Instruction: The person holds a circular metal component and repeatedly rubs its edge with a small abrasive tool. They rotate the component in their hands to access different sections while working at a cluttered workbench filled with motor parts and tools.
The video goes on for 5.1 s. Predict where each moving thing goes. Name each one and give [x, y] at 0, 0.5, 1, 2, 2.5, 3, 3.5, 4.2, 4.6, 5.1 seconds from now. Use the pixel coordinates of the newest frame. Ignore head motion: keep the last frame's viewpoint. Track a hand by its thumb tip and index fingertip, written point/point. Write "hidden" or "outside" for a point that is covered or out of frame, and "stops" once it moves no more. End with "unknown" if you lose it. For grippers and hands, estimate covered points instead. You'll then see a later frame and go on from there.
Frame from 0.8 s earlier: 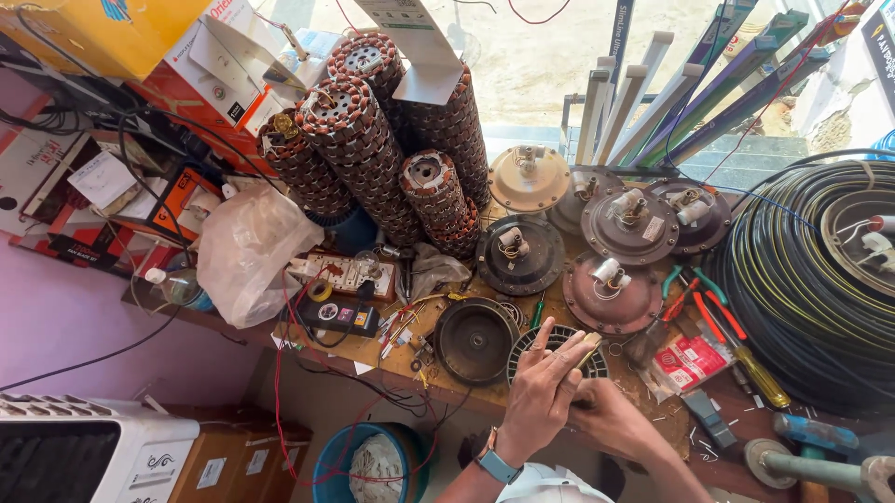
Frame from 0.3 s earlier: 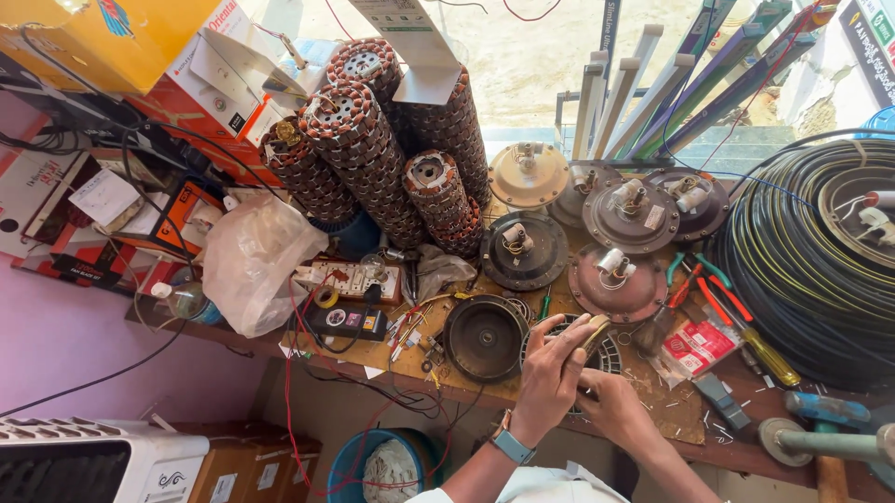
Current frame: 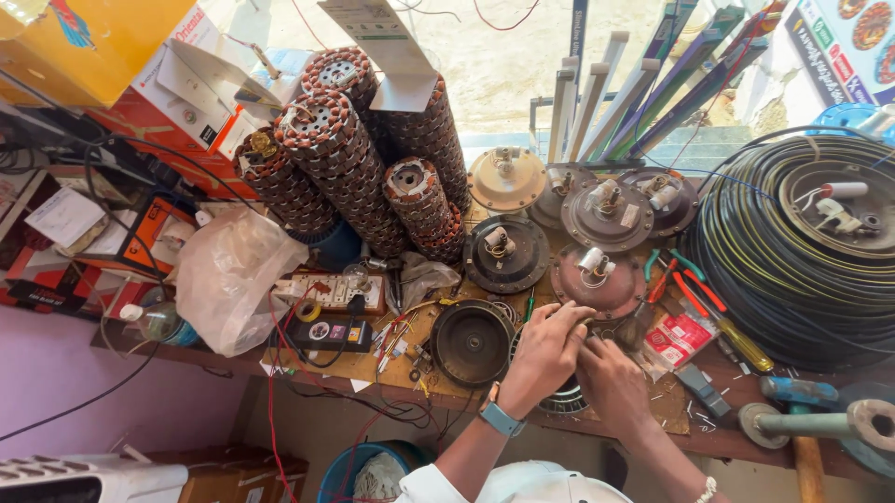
left hand: [580, 332]/[587, 313] [586, 338]/[592, 312] [574, 337]/[580, 309] [565, 350]/[571, 317] [575, 355]/[574, 314] [578, 349]/[579, 313] [566, 352]/[565, 313] [578, 335]/[582, 306] [571, 341]/[571, 308] [571, 352]/[566, 318]
right hand: [577, 371]/[574, 356] [583, 367]/[584, 356] [576, 377]/[573, 360] [578, 365]/[574, 350] [578, 383]/[576, 373] [586, 368]/[584, 359] [580, 364]/[575, 354] [566, 384]/[558, 363] [569, 385]/[569, 384] [580, 352]/[580, 338]

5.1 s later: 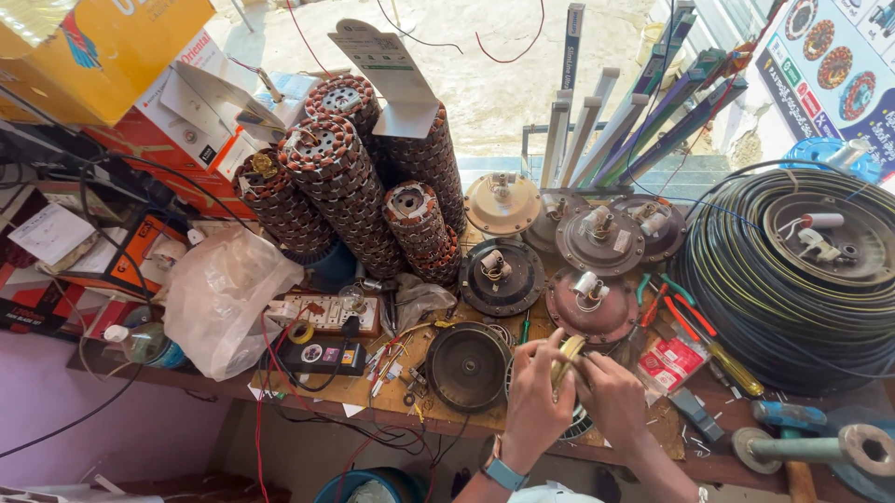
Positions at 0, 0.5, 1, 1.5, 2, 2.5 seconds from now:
left hand: [570, 377]/[565, 343] [573, 375]/[550, 319] [573, 370]/[566, 327] [570, 353]/[572, 328] [572, 361]/[576, 333] [570, 368]/[575, 337]
right hand: [576, 376]/[576, 362] [581, 379]/[579, 374] [560, 404]/[559, 389] [555, 413]/[549, 398] [564, 413]/[559, 402] [585, 383]/[580, 370]

